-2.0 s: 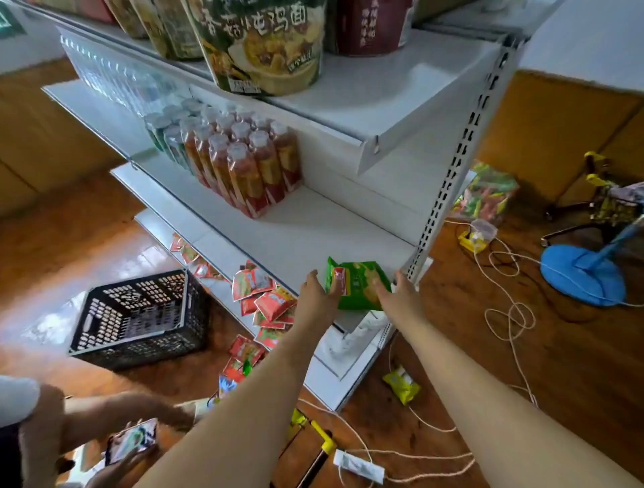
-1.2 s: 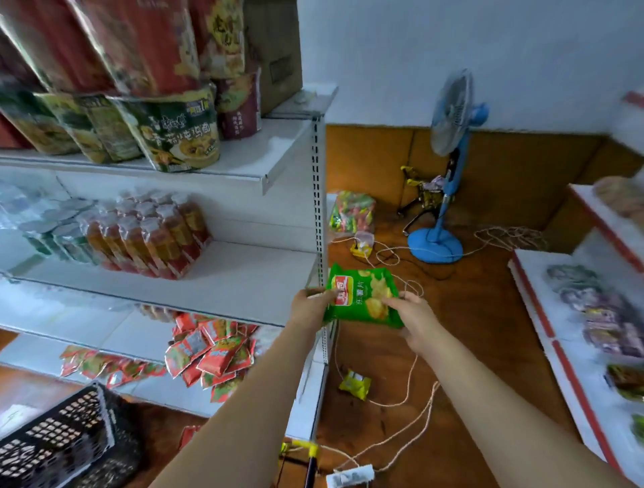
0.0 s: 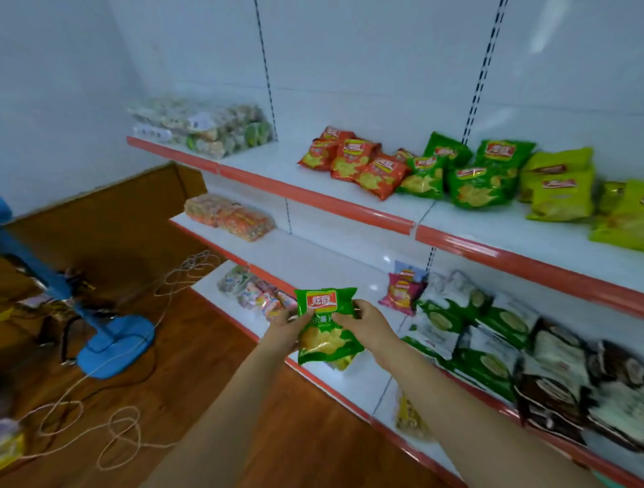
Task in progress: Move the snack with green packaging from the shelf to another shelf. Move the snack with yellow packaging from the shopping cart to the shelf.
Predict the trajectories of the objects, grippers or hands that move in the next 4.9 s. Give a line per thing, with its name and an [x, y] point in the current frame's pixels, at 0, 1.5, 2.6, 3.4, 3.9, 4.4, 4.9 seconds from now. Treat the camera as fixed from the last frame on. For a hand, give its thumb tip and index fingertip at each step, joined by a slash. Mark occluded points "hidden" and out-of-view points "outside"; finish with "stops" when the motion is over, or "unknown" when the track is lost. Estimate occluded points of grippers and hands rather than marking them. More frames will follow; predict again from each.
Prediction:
green chip bag: [327, 324] [384, 297] hidden hidden hidden hidden hidden
left hand: [313, 313]/[310, 312] [342, 273]/[332, 266] outside unknown
right hand: [330, 315]/[339, 306] [374, 274]/[380, 273] outside unknown

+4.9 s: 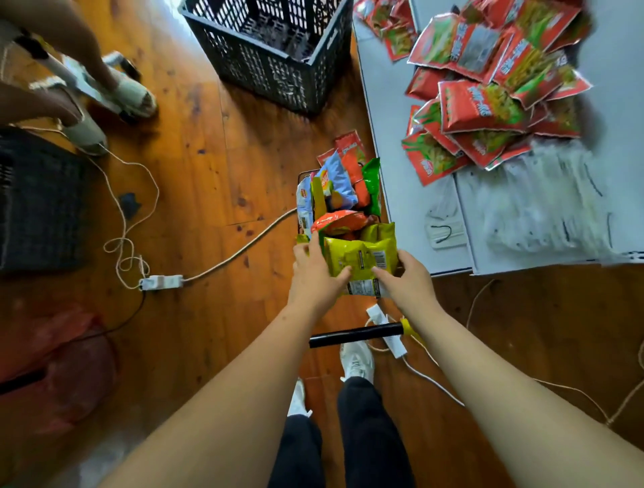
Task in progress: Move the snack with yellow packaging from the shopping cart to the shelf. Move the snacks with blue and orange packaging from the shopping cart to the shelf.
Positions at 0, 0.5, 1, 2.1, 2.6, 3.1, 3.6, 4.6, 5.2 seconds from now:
yellow chip bag: [360, 258] [528, 385] hidden outside outside outside stops
left hand: [351, 265]/[317, 228] outside/[634, 428] unknown
right hand: [372, 266]/[377, 260] outside unknown

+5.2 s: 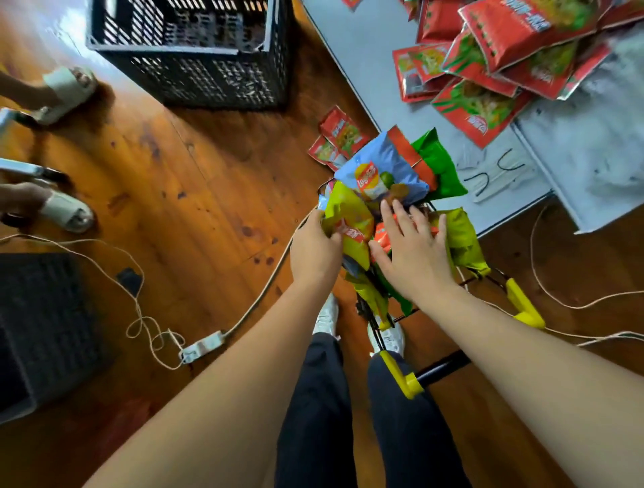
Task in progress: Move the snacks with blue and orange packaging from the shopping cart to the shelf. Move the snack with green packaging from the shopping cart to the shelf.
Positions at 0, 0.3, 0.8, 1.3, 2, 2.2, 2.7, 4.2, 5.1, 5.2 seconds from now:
yellow and light blue chip bags: [348, 225] [333, 231] [351, 244] hidden hidden hidden hidden outside stops
left hand: [333, 231]/[334, 222] [318, 230]/[313, 228] [333, 217]/[330, 216] unknown
right hand: [373, 242]/[388, 205] [371, 213]/[385, 188] [322, 343]/[389, 196] unknown

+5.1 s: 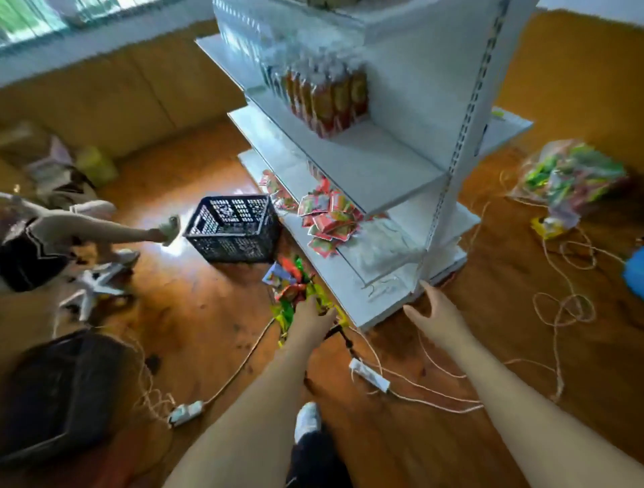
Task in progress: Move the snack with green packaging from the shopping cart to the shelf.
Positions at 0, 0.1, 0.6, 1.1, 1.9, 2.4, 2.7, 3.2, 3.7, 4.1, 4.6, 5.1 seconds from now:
light blue Lay's chip bag: [277, 278] [277, 278] [277, 278] [280, 273] [268, 278] [262, 245] [304, 243] outside outside outside outside outside
orange chip bag: [290, 269] [290, 269] [290, 269] [287, 265] [270, 258] [258, 215] [306, 202] outside outside hidden hidden outside
left hand: [337, 307]/[318, 295] [301, 308]/[287, 295] [240, 292]/[230, 287] [274, 276]/[266, 261] [256, 275]/[257, 267] [260, 235]/[253, 212] [308, 230]/[284, 201] outside outside unknown
right hand: [404, 307]/[421, 283] [362, 300]/[379, 278] [274, 289]/[286, 270] [288, 271]/[294, 260] [268, 258]/[273, 260] [272, 226]/[267, 228] [315, 226]/[316, 221] outside outside unknown

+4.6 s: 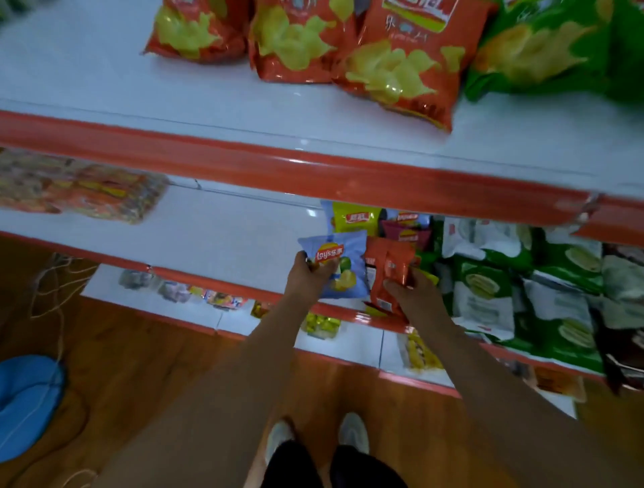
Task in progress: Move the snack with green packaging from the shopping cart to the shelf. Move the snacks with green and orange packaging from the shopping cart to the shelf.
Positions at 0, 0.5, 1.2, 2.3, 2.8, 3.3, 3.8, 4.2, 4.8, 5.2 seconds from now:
light blue Lay's chip bag: [336, 265] [324, 255] [354, 273] stops
orange chip bag: [388, 274] [356, 247] [346, 236] hidden hidden hidden hidden hidden hidden hidden
left hand: [336, 261]/[321, 267] [318, 254]/[315, 253] [326, 222]/[319, 231] unknown
right hand: [381, 279]/[385, 269] [356, 247]/[361, 246] [355, 237]/[368, 225] unknown

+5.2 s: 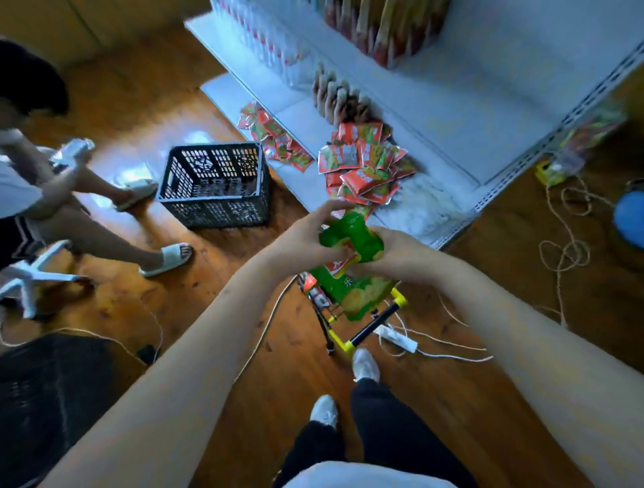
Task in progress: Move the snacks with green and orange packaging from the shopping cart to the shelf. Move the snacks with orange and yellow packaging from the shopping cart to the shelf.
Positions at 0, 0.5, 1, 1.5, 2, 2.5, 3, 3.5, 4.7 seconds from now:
green and yellow chip bags: [352, 266] outside outside outside outside outside outside hidden hidden
left hand: [349, 253]/[352, 214] outside outside outside outside outside outside outside [365, 355]/[327, 335]
right hand: [347, 273]/[349, 244] outside outside outside outside outside outside outside [435, 332]/[433, 303]

